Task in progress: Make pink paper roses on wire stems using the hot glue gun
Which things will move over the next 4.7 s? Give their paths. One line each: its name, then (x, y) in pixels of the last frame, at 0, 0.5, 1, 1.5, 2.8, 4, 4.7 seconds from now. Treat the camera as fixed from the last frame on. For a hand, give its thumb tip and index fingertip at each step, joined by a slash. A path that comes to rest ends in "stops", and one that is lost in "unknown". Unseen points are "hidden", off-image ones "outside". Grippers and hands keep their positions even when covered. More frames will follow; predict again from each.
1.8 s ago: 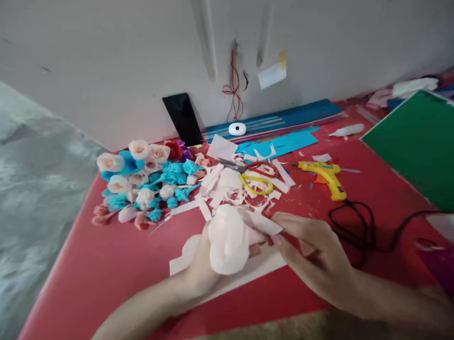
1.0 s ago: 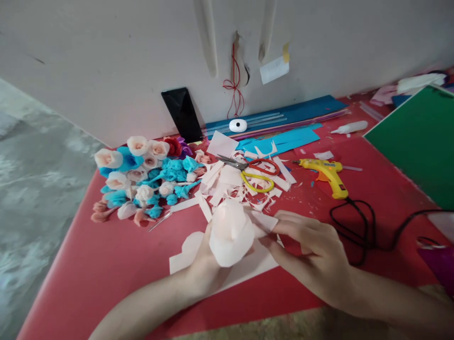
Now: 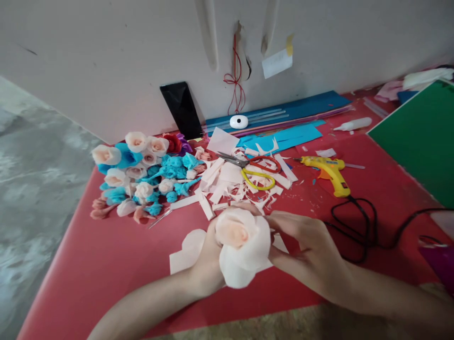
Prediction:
pale pink paper rose on a wire stem: (243, 244) (250, 225) (255, 250) (256, 246) (249, 234) stops
left hand: (257, 233)/(252, 228) (250, 222)/(250, 211) (264, 229)/(266, 241) (265, 229)/(261, 239) (256, 235)/(260, 231) (256, 234)/(268, 229) (260, 234)/(269, 233)
right hand: (260, 241)/(260, 240) (275, 230)/(273, 237) (283, 250)/(282, 257) (286, 245)/(283, 252) (293, 217)/(287, 224) (275, 233)/(267, 230) (276, 235)/(265, 230)

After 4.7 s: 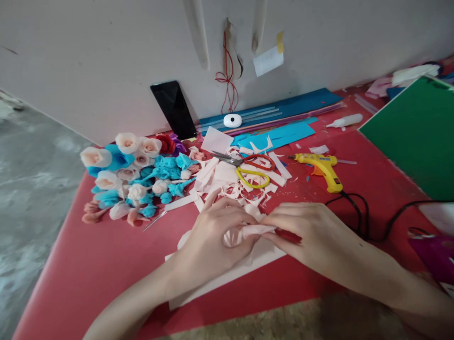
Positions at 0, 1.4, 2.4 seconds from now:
left hand: (253, 232)/(261, 231) (251, 230)/(258, 227) (253, 232)/(251, 230)

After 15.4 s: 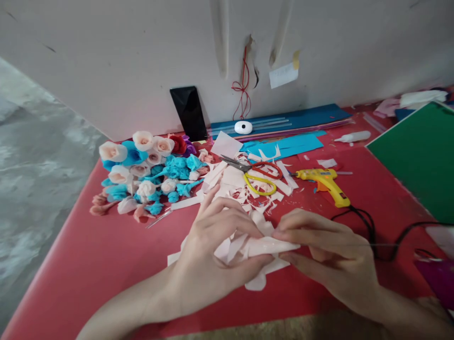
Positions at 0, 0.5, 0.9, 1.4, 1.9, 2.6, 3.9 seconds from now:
pale pink paper rose on a wire stem: (248, 249) (247, 251) (248, 255) (245, 262) (246, 254) (262, 240) (250, 274)
left hand: (267, 252)/(262, 242) (267, 252)/(263, 244) (269, 263)/(265, 253) (270, 270)/(266, 266) (264, 262)/(267, 252) (240, 211)/(263, 215) (246, 249)/(255, 239)
right hand: (281, 251)/(277, 244) (281, 253)/(275, 243) (284, 263)/(276, 254) (289, 273)/(277, 278) (284, 261)/(273, 261) (286, 238)/(284, 233) unknown

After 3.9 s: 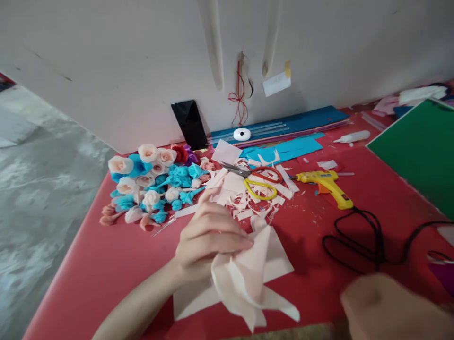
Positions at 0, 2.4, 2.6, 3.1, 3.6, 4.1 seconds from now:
pale pink paper rose on a wire stem: (245, 277) (281, 310) (283, 310) (279, 304) (280, 295) (262, 274)
left hand: (241, 253)/(249, 244) (252, 278)/(278, 303) (246, 275)/(278, 304) (254, 276)/(271, 286) (250, 244)/(250, 244) (252, 219)/(260, 217)

